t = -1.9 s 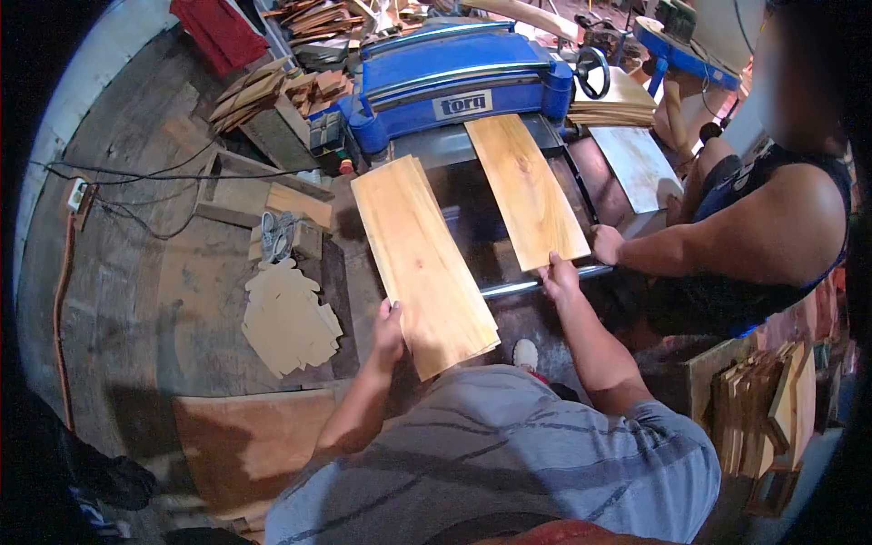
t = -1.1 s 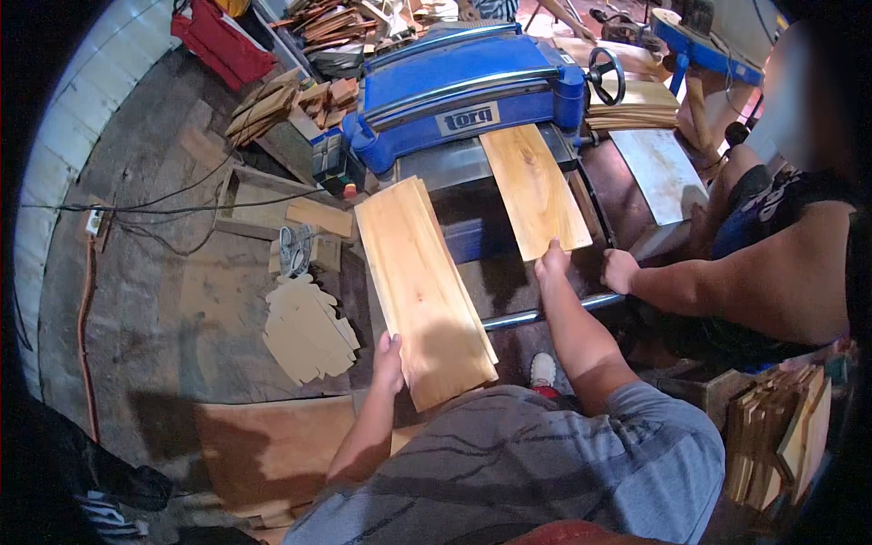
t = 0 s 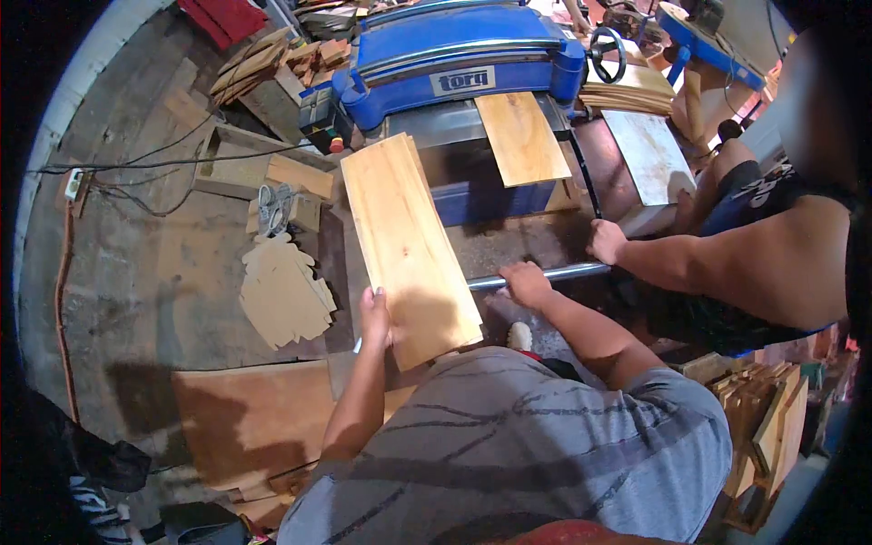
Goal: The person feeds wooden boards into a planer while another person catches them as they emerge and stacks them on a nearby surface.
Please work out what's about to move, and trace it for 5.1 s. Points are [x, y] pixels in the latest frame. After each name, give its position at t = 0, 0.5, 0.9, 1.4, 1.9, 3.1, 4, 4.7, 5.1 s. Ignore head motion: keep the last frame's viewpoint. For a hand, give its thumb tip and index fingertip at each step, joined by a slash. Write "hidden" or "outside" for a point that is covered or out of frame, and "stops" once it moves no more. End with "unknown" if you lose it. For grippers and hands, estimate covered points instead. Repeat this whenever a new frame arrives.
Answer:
pale wooden board with small red knot: [409, 248] [409, 248] [409, 248] [409, 248] [409, 248] [409, 248] [438, 222] [530, 199] [530, 171]
left hand: [381, 289]/[385, 284] [382, 289]/[389, 284] [381, 289]/[389, 283] [381, 289]/[389, 282] [382, 289]/[389, 283] [383, 287]/[390, 282] [415, 256]/[419, 259] [507, 231]/[498, 224] [431, 240]/[417, 218]
right hand: [501, 293]/[506, 278] [517, 288]/[521, 276] [515, 288]/[521, 275] [520, 287]/[520, 276] [520, 287]/[522, 277] [520, 285]/[521, 275] [521, 283]/[517, 268] [558, 267]/[551, 261] [557, 230]/[555, 224]

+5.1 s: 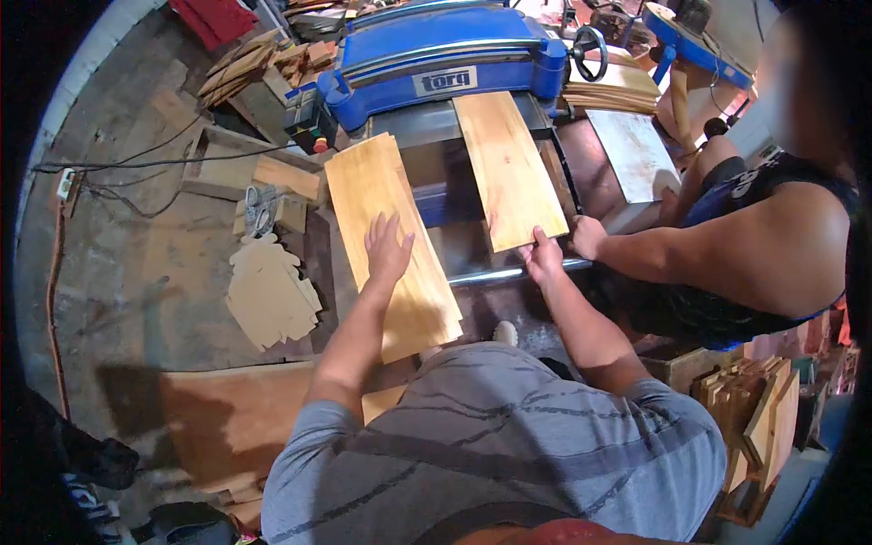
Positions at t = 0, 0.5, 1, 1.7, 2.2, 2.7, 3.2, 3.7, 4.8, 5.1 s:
pale wooden board with small red knot: [508, 168] [507, 147] [504, 136] [479, 119] stops
yellow wooden board with long streaks: [390, 241] [390, 241] [390, 241] [390, 241] [390, 241] [387, 244] [385, 243] [358, 193] [317, 198] [332, 180]
left hand: [411, 237]/[397, 215] [411, 239]/[396, 218] [410, 238]/[396, 216] [409, 237]/[395, 216] [406, 248]/[393, 228] [375, 287]/[351, 274] [369, 283]/[364, 279] [337, 235]/[346, 229] [380, 180]/[394, 194] [370, 180]/[383, 186]
right hand: [537, 227]/[535, 220] [531, 197]/[529, 194] [525, 183]/[520, 182] [468, 251]/[475, 253] [462, 288]/[470, 274] [448, 313]/[452, 299] [425, 306]/[421, 297] [459, 305]/[450, 282] [410, 338]/[402, 268] [456, 347]/[444, 271]

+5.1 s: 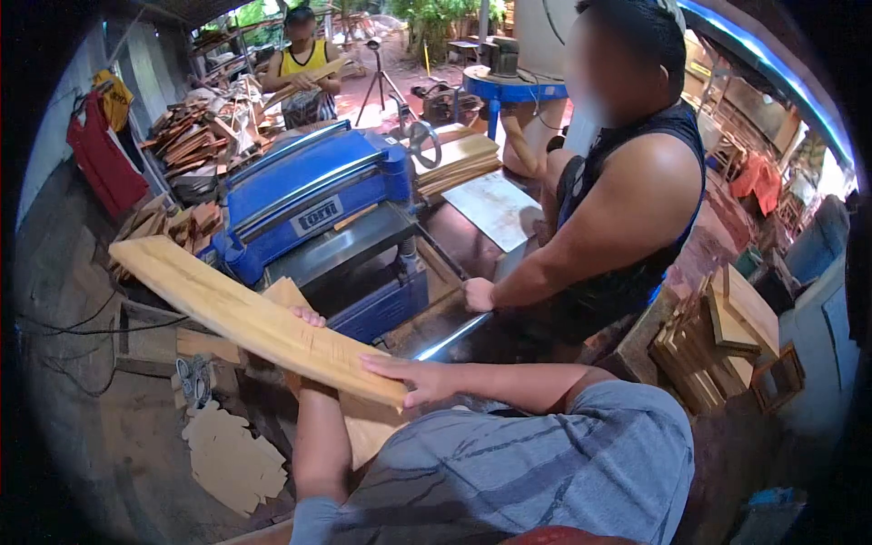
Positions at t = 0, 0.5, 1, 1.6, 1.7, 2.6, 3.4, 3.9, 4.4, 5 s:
wide wooden board with dark knot: [308, 79] [308, 79] [308, 79] [308, 79] [308, 79] hidden hidden [336, 135] [350, 153] [334, 180]
yellow wooden board with long streaks: [256, 322] [370, 298] [398, 290] [388, 292] [386, 292] [379, 257] [351, 224] stops
left hand: [285, 316]/[296, 316] [355, 322]/[352, 321] [337, 377]/[319, 359] [337, 377]/[319, 357] [337, 376]/[319, 357] [338, 373]/[320, 356] [337, 369]/[321, 352] [334, 369]/[319, 353] [332, 341]/[323, 333] [329, 267]/[328, 256]
right hand: [403, 414]/[367, 361] [432, 355]/[427, 344] [447, 342]/[440, 337] [433, 345]/[427, 341] [432, 344]/[426, 339] [412, 299]/[410, 299] [353, 201]/[345, 213] [349, 183]/[346, 185] [379, 243]/[376, 240] [371, 271]/[369, 261]

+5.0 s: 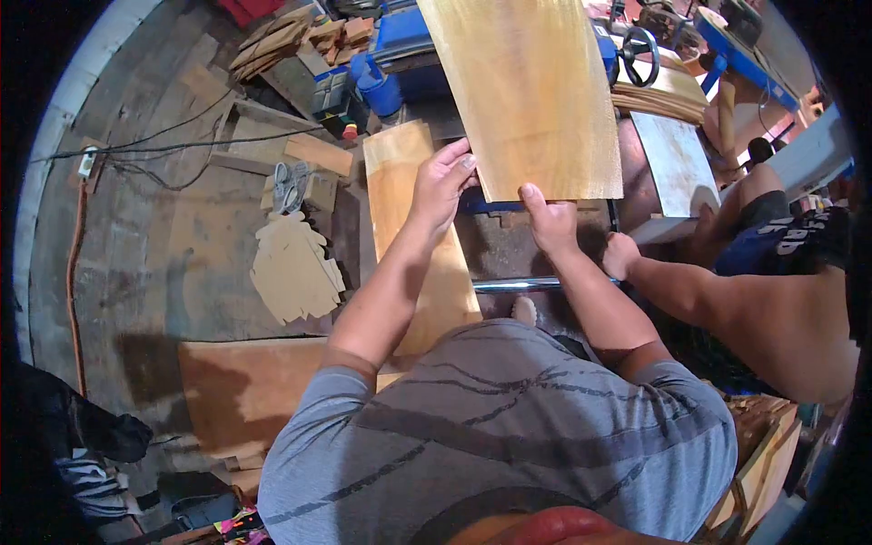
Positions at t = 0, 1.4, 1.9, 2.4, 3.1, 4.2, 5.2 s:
wide wooden board with dark knot: [529, 75] [509, 220] [505, 220] [514, 195] [529, 172] [542, 143] [544, 130]
left hand: [472, 156]/[477, 138] [450, 247]/[450, 230] stops
right hand: [524, 186]/[527, 170] [548, 330]/[547, 312] [540, 303]/[539, 292] [555, 277]/[526, 294] [566, 252]/[542, 262] [566, 210]/[545, 224] [560, 175]/[541, 184]

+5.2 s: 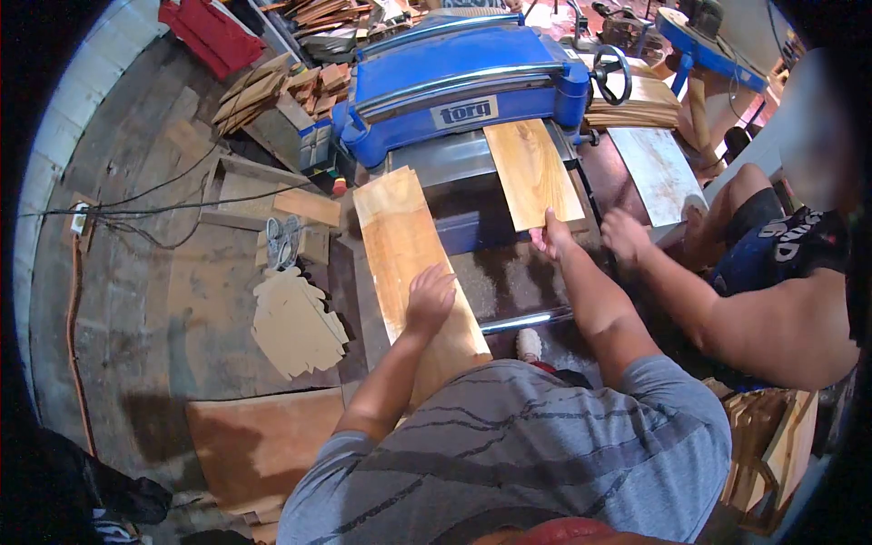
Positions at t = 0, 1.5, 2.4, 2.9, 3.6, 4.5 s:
wide wooden board with dark knot: [533, 172] [495, 161] stops
right hand: [549, 208]/[532, 219] [508, 317]/[522, 316] [507, 317]/[519, 315] [510, 315]/[522, 315] [505, 311]/[515, 309] [457, 317]/[472, 319]

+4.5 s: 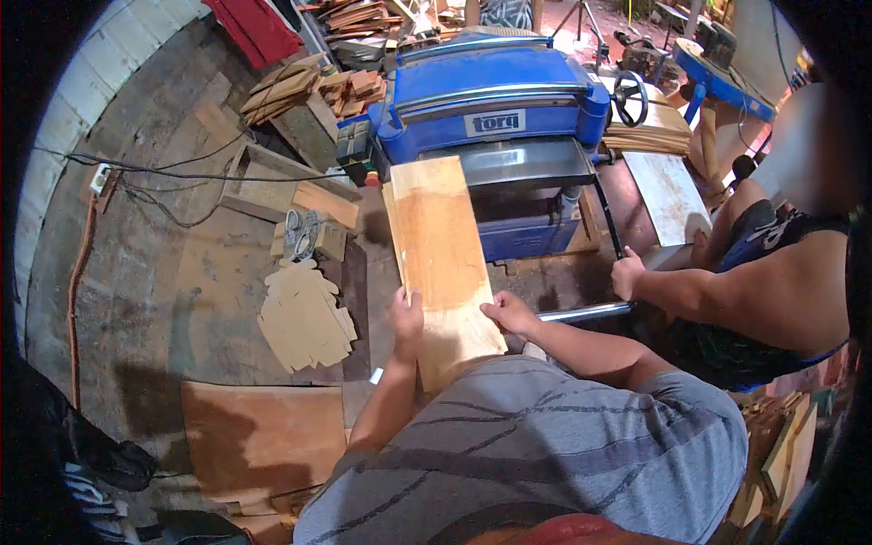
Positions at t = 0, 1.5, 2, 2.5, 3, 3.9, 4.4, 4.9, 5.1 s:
wooden board with orange-brown patch: [444, 266] [545, 208] [547, 197] stops
left hand: [418, 290]/[409, 284] [510, 260]/[504, 240] [465, 283]/[453, 263] [465, 285]/[451, 264] [520, 260]/[506, 237] [534, 236]/[526, 245] [530, 221]/[522, 229] stops
right hand: [480, 307]/[494, 311] [581, 245]/[581, 258] [581, 225]/[583, 241] [580, 227]/[581, 241] [576, 218]/[582, 228] stops

